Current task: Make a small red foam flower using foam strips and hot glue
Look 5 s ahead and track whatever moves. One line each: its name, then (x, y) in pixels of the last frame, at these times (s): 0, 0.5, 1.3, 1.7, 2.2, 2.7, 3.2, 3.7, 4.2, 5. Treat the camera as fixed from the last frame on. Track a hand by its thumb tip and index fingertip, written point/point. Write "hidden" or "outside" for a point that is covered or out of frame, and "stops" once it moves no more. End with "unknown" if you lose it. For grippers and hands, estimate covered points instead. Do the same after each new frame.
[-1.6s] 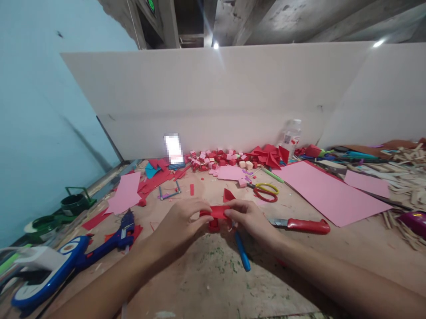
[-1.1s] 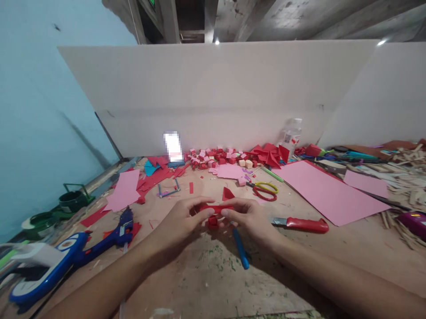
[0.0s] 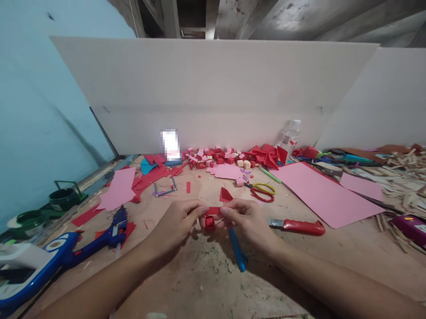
small red foam strip: (213, 212) (211, 216) (210, 208) (210, 204) (214, 207) (213, 208) (216, 204) (215, 205) (217, 208) (213, 210)
left hand: (208, 207)/(206, 227) (217, 220)/(218, 231) (216, 212)/(216, 221) (213, 209)/(214, 207) (210, 213)/(207, 193) (210, 215)/(213, 216) (211, 212)/(210, 213) (209, 207)/(206, 211) (209, 208)/(206, 201) (210, 210)/(205, 228)
right hand: (219, 206)/(221, 215) (214, 215)/(215, 224) (216, 211)/(213, 217) (219, 206)/(216, 207) (219, 205)/(216, 213) (219, 207)/(218, 211) (215, 218)/(213, 200) (217, 209)/(213, 210) (214, 215)/(210, 215) (216, 212)/(213, 222)

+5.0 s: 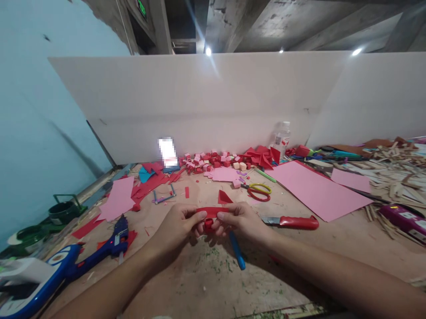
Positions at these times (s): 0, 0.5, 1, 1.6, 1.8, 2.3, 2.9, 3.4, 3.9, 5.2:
small red foam strip: (211, 213) (212, 213) (210, 215) (211, 218) (212, 218) (212, 217) (209, 217) (213, 219) (212, 222) (213, 215)
left hand: (209, 213)/(204, 231) (210, 210)/(212, 221) (210, 209)/(211, 220) (211, 215)/(213, 222) (212, 215)/(210, 230) (209, 213)/(207, 229) (216, 222)/(218, 221) (211, 219)/(216, 227) (212, 220)/(215, 231) (209, 214)/(210, 229)
right hand: (214, 214)/(212, 224) (216, 212)/(210, 214) (216, 214)/(209, 210) (213, 215)/(212, 224) (213, 216)/(212, 224) (215, 213)/(216, 224) (214, 216)/(215, 223) (213, 216)/(213, 226) (215, 222)/(210, 230) (219, 217)/(218, 228)

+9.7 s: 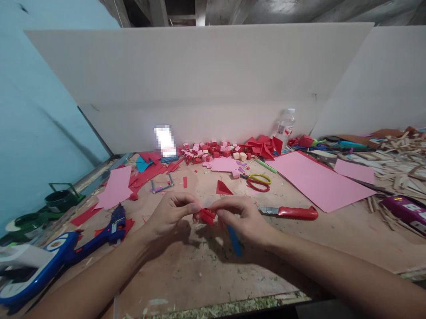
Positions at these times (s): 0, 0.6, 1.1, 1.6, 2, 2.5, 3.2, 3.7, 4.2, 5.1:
small red foam strip: (206, 215) (208, 214) (208, 213) (207, 213) (208, 214) (203, 199) (199, 195) stops
scissors with red and yellow handles: (254, 180) (254, 180) (254, 180) (254, 180) (254, 180) (254, 180) (258, 181) (227, 216) (221, 218) (210, 223)
left hand: (207, 207)/(200, 217) (210, 217)/(212, 209) (208, 209)/(209, 213) (207, 208)/(205, 213) (210, 214)/(211, 216) (202, 199)/(198, 198) (198, 195)/(193, 194) (200, 195)/(194, 195) (201, 194)/(195, 197) (201, 196)/(197, 198)
right hand: (215, 214)/(207, 216) (212, 211)/(209, 209) (209, 216)/(206, 210) (210, 215)/(209, 210) (209, 215)/(213, 217) (251, 183)/(251, 183) (253, 186)/(264, 187) (225, 204)/(237, 228) unknown

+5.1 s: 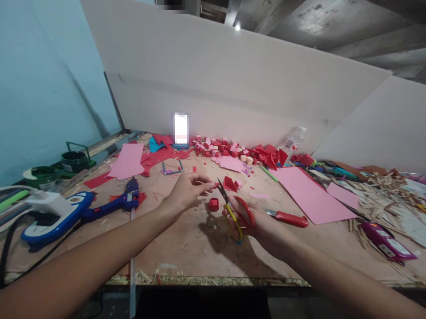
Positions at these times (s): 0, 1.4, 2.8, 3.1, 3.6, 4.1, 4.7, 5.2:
small red foam strip: (216, 185) (215, 185) (224, 193) (224, 193) (226, 194) (225, 195) (222, 193) (222, 193)
scissors with red and yellow handles: (233, 206) (265, 187) (258, 188) stops
left hand: (218, 185)/(212, 186) (218, 185)/(211, 185) (220, 196)/(220, 193) (222, 198)/(225, 197) (221, 196)/(228, 200) (222, 195)/(226, 197) (218, 192)/(222, 195) (220, 191)/(219, 194)
right hand: (227, 194)/(223, 210) (265, 187)/(267, 192) (225, 191)/(222, 189) (225, 191)/(223, 190) (227, 192)/(224, 191) (225, 193)/(221, 192) (224, 194)/(219, 194) (225, 199)/(218, 191)

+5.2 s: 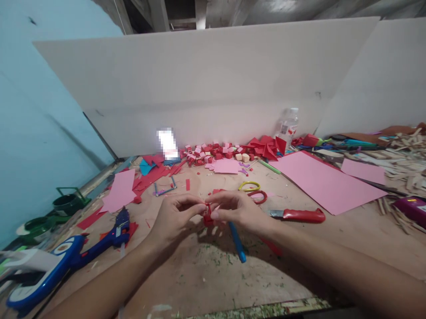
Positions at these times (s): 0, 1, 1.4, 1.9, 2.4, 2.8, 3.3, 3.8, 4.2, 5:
left hand: (207, 207)/(207, 210) (210, 207)/(207, 209) (212, 208)/(209, 210) (209, 207)/(210, 214) (208, 209)/(211, 210) (207, 208)/(206, 213) (207, 209)/(212, 213) (209, 211)/(215, 216) (214, 214)/(213, 215) (209, 210)/(210, 213)
right hand: (209, 217)/(204, 207) (214, 210)/(209, 213) (211, 209)/(209, 212) (211, 209)/(211, 216) (211, 205)/(214, 205) (210, 206)/(214, 208) (211, 205)/(213, 207) (210, 209)/(211, 209) stops

